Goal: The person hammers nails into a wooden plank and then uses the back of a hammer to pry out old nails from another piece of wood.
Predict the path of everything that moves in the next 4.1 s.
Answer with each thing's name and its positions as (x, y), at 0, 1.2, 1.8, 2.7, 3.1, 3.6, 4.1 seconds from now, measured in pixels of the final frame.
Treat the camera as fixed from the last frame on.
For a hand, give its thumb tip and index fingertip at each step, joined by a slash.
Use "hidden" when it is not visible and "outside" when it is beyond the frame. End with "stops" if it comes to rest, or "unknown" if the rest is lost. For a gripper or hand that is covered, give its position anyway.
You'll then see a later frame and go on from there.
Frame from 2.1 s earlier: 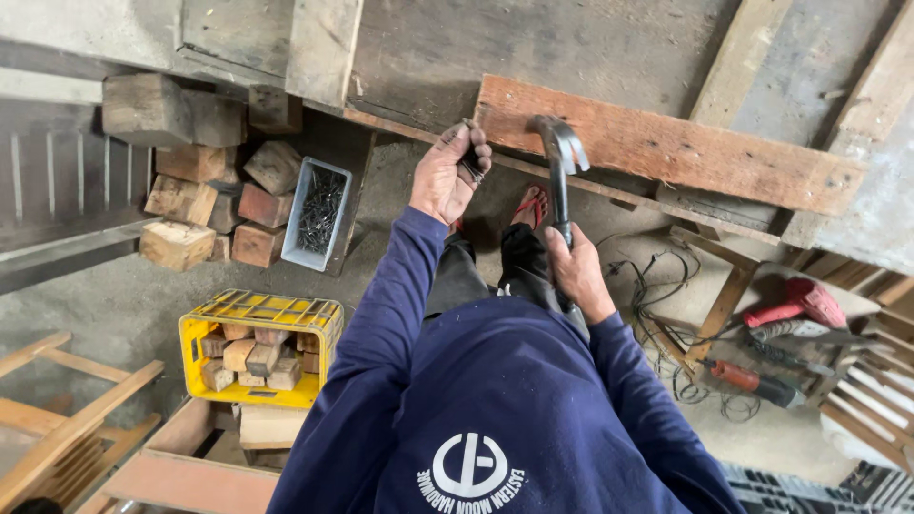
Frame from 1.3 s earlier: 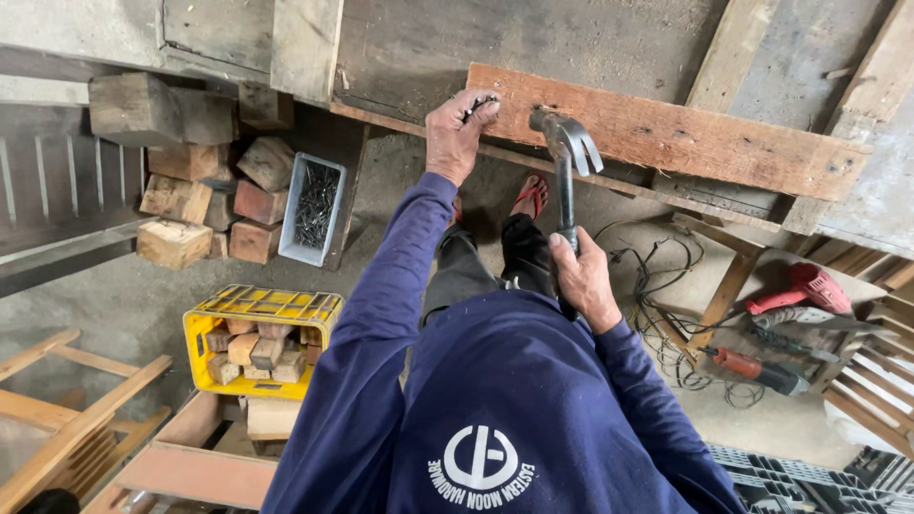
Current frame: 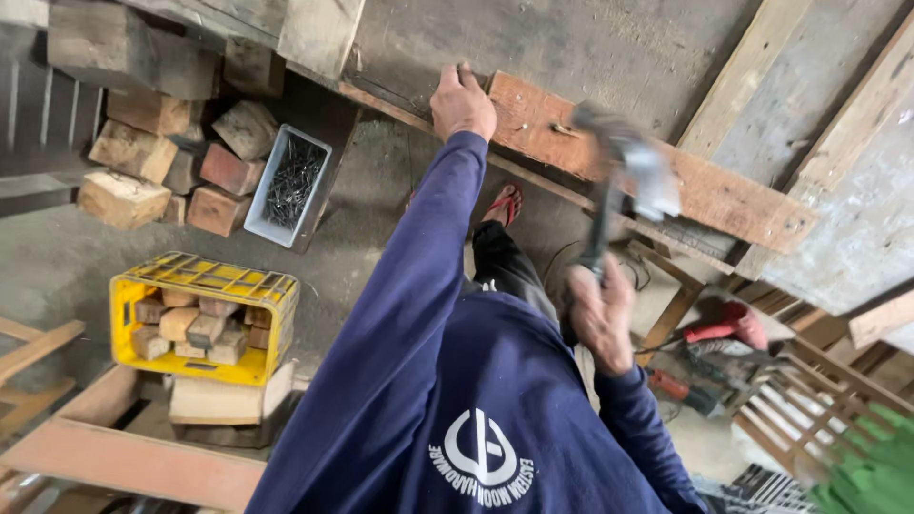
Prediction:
claw hammer: (606, 214) (757, 342) (541, 196) (774, 320) (764, 264) (813, 227) (813, 227)
reddish plank with nailed-on blocks: (650, 168) (637, 167) (659, 170) (678, 192) (659, 199) (651, 53) outside
left hand: (465, 72)/(463, 81) (464, 69)/(459, 74) (467, 68)/(457, 72) (590, 221)/(589, 230) (611, 189)/(594, 212) (700, 118)/(688, 119) outside
right hand: (583, 272)/(574, 276) (621, 292)/(608, 266) (534, 247)/(532, 259) (770, 341)/(768, 345) (766, 299)/(789, 291) (755, 228)/(805, 150) outside

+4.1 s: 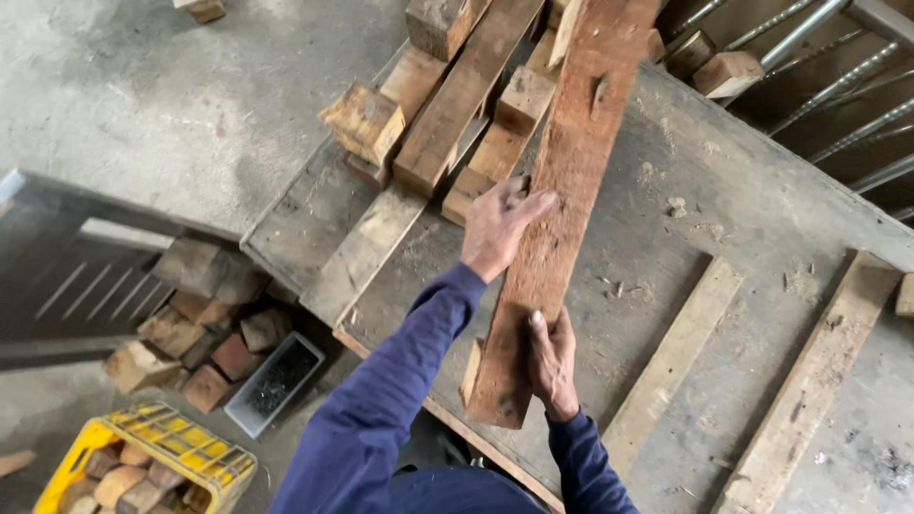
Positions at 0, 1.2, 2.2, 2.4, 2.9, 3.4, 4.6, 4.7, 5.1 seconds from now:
reddish plank with nailed-on blocks: (568, 193) (614, 223) stops
pale wooden block: (905, 294) (905, 294) (905, 294) (905, 294) (856, 282) (715, 359) (648, 375) (648, 379) (640, 378)
orange wooden block: hidden hidden outside outside outside outside (697, 412) stops
dark brown wooden block: hidden hidden outside outside outside outside (746, 443) (742, 444) (739, 438)
left hand: (544, 200)/(526, 195) (391, 295)/(395, 311) outside outside outside (873, 399)/(855, 327) (634, 417)/(629, 320) (629, 427)/(630, 337) (614, 407)/(633, 348)
right hand: (536, 313)/(535, 298) (474, 275)/(482, 277) outside outside outside outside (720, 478)/(785, 435) (721, 480)/(773, 421) (727, 472)/(759, 416)

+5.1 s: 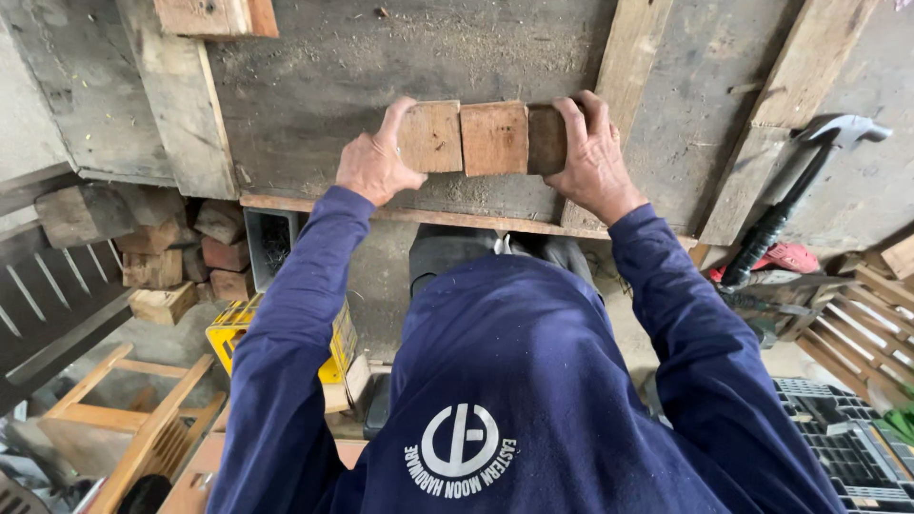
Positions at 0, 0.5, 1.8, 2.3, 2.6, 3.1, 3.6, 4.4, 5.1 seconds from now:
pale wooden block: (430, 137) (428, 143) (414, 184) (403, 172) stops
orange wooden block: (494, 138) (491, 144) (496, 137) (543, 185) (555, 198) (545, 191) stops
dark brown wooden block: (548, 138) (546, 146) (703, 218) (703, 212) (703, 213) (702, 215) (722, 204) stops
left hand: (421, 182)/(408, 106) (422, 186)/(405, 106) (435, 210)/(393, 128) (520, 219)/(510, 142) (530, 232)/(541, 160) (537, 241)/(470, 178) (436, 216)/(374, 212) (396, 224)/(389, 218) (870, 237)/(873, 255)
right hand: (551, 176)/(559, 102) (544, 183)/(557, 106) (708, 245)/(741, 193) (707, 235)/(745, 188) (702, 239)/(740, 188) (690, 252)/(759, 180) (684, 260)/(753, 230) (428, 227)/(421, 156) outside

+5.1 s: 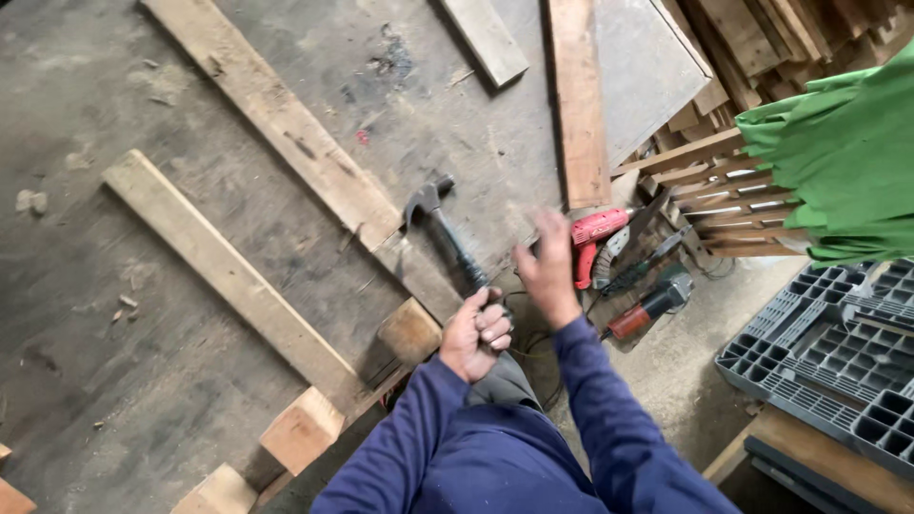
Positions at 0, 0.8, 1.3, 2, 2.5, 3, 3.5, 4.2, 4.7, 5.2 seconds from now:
brown wooden plank: (578, 93) (522, 130) (149, 441) outside (297, 477) (303, 463) (311, 454) outside outside (291, 506)
left hand: (481, 293)/(494, 299) (463, 239)/(468, 233) (198, 400)/(216, 361) (285, 484)/(289, 452) (297, 445)/(260, 436) (278, 504)/(294, 512) (281, 488)/(297, 503) outside outside (330, 503)/(261, 462)
right hand: (519, 244)/(535, 211) (584, 274)/(581, 261) (410, 462)/(387, 447) (448, 354)/(439, 329) (446, 350)/(446, 325) (443, 339)/(441, 324) (441, 333)/(434, 318) (421, 384)/(410, 356) (332, 470)/(316, 442) (401, 400)/(396, 408)

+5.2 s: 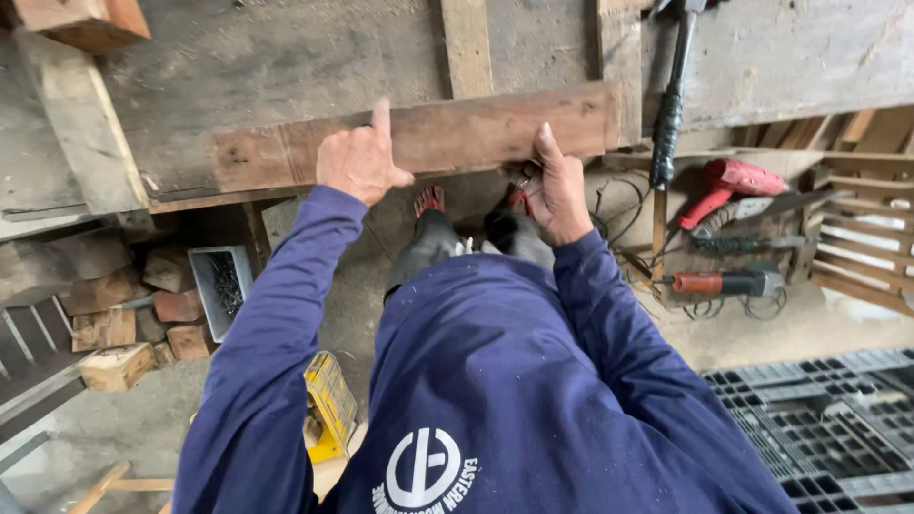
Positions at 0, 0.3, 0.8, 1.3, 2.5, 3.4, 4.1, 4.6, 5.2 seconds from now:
claw hammer: (674, 83) (674, 83) (674, 83) (674, 83) (674, 83) (674, 83) (674, 83) (688, 80) (669, 186)
handful of nails: hidden hidden hidden hidden hidden hidden (534, 105) (543, 78) (537, 78)
dark brown wooden block: (614, 114) (614, 114) (614, 114) (632, 110) (635, 109) (634, 110) hidden hidden hidden
left hand: (412, 183)/(375, 99) (415, 181)/(376, 98) (409, 175)/(374, 93) (575, 176)/(575, 75) (585, 153)/(581, 77) (582, 159)/(584, 81) (565, 103)/(549, 93) (558, 62)/(547, 56) (553, 65)/(535, 52)
right hand: (549, 129)/(524, 140) (543, 142)/(526, 162) (570, 173)/(577, 172) (614, 150)/(636, 71) (601, 145)/(620, 73) (603, 147)/(620, 78) (639, 138)/(655, 88) (679, 112)/(696, 105) (665, 196)/(652, 208)

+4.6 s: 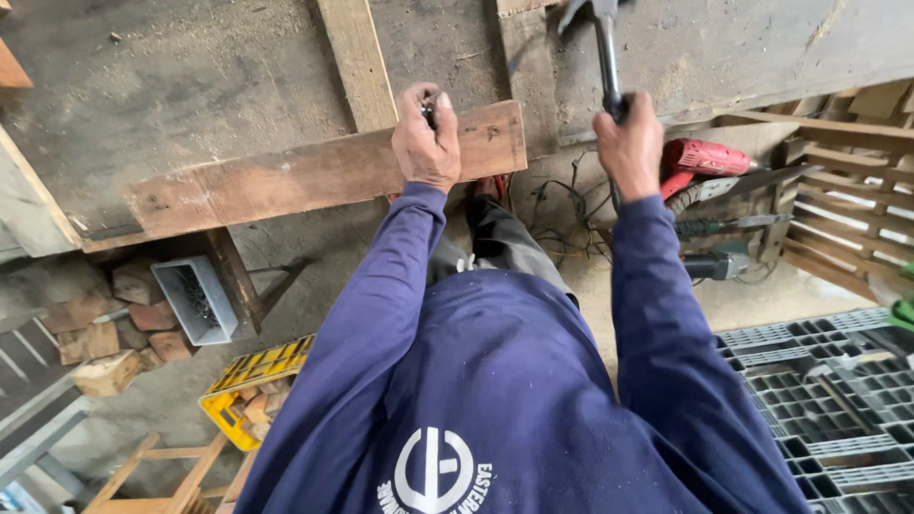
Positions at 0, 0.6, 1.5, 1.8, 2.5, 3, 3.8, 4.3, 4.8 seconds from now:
claw hammer: (610, 79) (571, 217) (612, 99) (613, 93) (612, 116) (612, 96) (626, 192) (565, 196) (648, 106)
dark brown wooden block: hidden hidden hidden hidden (515, 161) (513, 145) (508, 118) stops
brown wooden plank: (328, 171) (328, 171) (316, 162) (311, 163) (314, 169) (313, 162) (315, 169) (311, 175) (319, 174)
left hand: (442, 92)/(431, 85) (440, 93)/(419, 80) (482, 147)/(441, 94) (487, 183)/(454, 100) (485, 184)/(454, 102) (487, 187)/(459, 101) (471, 94)/(473, 70) (470, 93)/(471, 72) (490, 99)/(487, 78)
right hand: (601, 116)/(619, 107) (562, 232)/(557, 240) (594, 137)/(615, 130) (577, 158)/(604, 124) (503, 178)/(522, 154) (590, 161)/(625, 138) (606, 240)/(575, 254) (584, 232)/(555, 254) (617, 156)/(642, 144)

